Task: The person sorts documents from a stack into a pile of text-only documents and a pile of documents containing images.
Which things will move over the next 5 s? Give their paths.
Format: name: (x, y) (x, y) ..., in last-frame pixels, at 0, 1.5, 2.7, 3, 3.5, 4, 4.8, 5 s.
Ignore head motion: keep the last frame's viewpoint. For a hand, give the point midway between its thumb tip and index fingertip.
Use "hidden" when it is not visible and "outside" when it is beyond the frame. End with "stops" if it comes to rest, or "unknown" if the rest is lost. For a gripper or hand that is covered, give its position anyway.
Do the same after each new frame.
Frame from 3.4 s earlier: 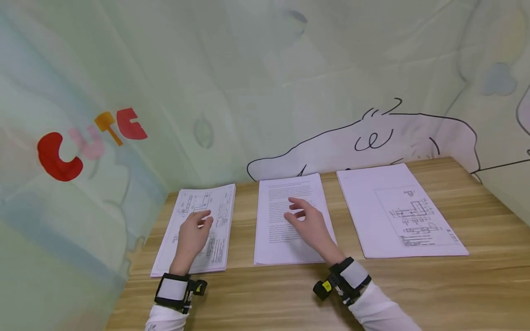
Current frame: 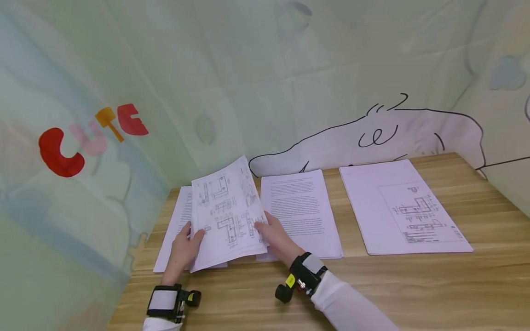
technical drawing sheet: (227, 213) (310, 192) (382, 191) (393, 195) (397, 204) (395, 206) stops
left hand: (202, 224) (285, 199) (355, 210) (361, 215) (365, 221) (363, 222) (350, 193) (333, 187)
right hand: (261, 215) (344, 193) (428, 187) (434, 193) (440, 201) (439, 205) (421, 188) (402, 186)

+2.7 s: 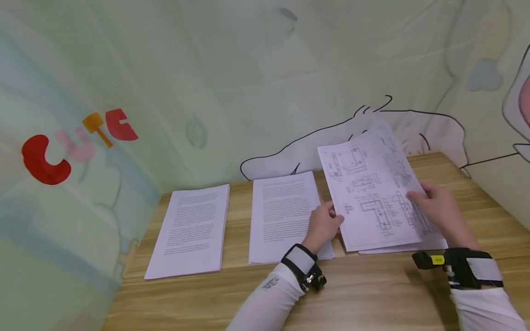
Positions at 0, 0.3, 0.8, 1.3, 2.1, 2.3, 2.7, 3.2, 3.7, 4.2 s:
technical drawing sheet: (370, 191) (380, 195) (385, 203) (383, 206) stops
left hand: (345, 210) (351, 215) (355, 221) (353, 222) (340, 194) (322, 188) (281, 192) (233, 202) (203, 217) (180, 233)
right hand: (414, 186) (420, 192) (426, 200) (426, 203) (408, 188) (389, 185) (352, 191) (318, 194) (283, 202) (263, 216)

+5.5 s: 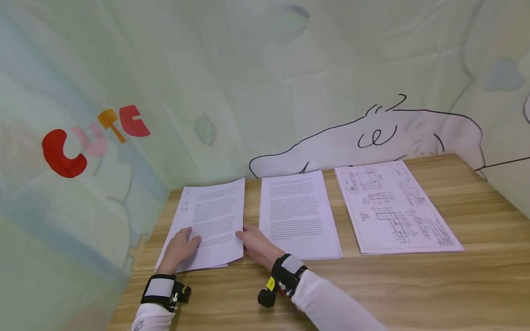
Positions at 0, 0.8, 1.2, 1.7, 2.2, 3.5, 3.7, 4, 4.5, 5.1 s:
text-only sheet: (212, 223) (232, 203) (248, 199) (286, 202) (295, 196) (293, 214) stops
left hand: (199, 232) (208, 216) (230, 211) (261, 205) (275, 204) (269, 218) (268, 218) (267, 219) (265, 213) (240, 209)
right hand: (241, 228) (266, 216) (285, 212) (319, 193) (331, 192) (333, 207) (334, 207) (333, 209) (328, 205) (299, 213)

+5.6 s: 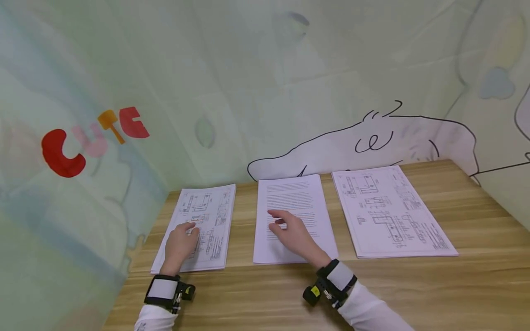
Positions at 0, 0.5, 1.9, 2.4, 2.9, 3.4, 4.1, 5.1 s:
technical drawing sheet with red mark: (199, 226) (199, 226) (207, 226) (218, 226) (227, 214) (250, 201) (275, 201) (330, 191)
left hand: (202, 226) (188, 234) (194, 236) (201, 234) (202, 224) (219, 214) (253, 212) (304, 207)
right hand: (274, 218) (252, 227) (239, 228) (244, 233) (258, 222) (284, 212) (309, 209) (369, 193)

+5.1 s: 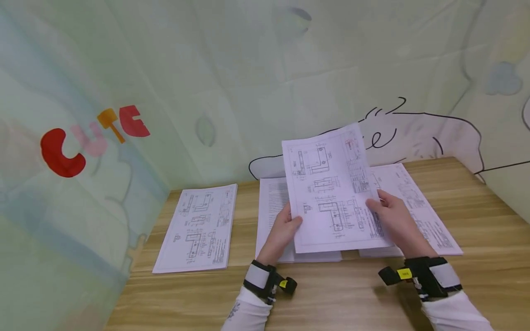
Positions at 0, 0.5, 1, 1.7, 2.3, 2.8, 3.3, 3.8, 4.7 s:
technical drawing sheet with red mark: (333, 190) (358, 187) (381, 195) (391, 203) stops
left hand: (306, 206) (331, 210) (354, 218) (362, 222) (360, 228) (361, 227) (352, 208) (306, 194) (231, 203)
right hand: (372, 192) (399, 189) (420, 194) (430, 202) (433, 204) (427, 209) (403, 190) (371, 188) (314, 201)

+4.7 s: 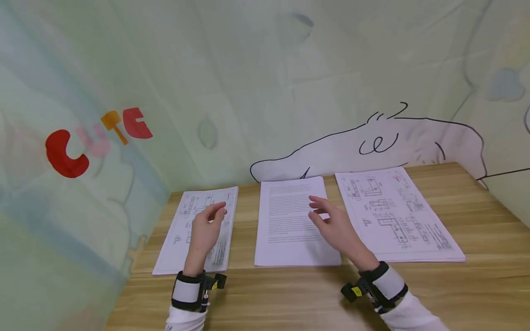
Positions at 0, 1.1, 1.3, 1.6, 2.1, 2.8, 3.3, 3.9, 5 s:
technical drawing sheet with red mark: (194, 227) (194, 227) (194, 227) (200, 228) (202, 228) (223, 215) (241, 203) (269, 198) (347, 184)
left hand: (231, 206) (188, 230) (185, 233) (186, 233) (189, 233) (203, 228) (221, 214) (254, 210) (325, 206)
right hand: (314, 205) (254, 225) (248, 228) (240, 232) (243, 231) (251, 228) (273, 219) (304, 199) (386, 190)

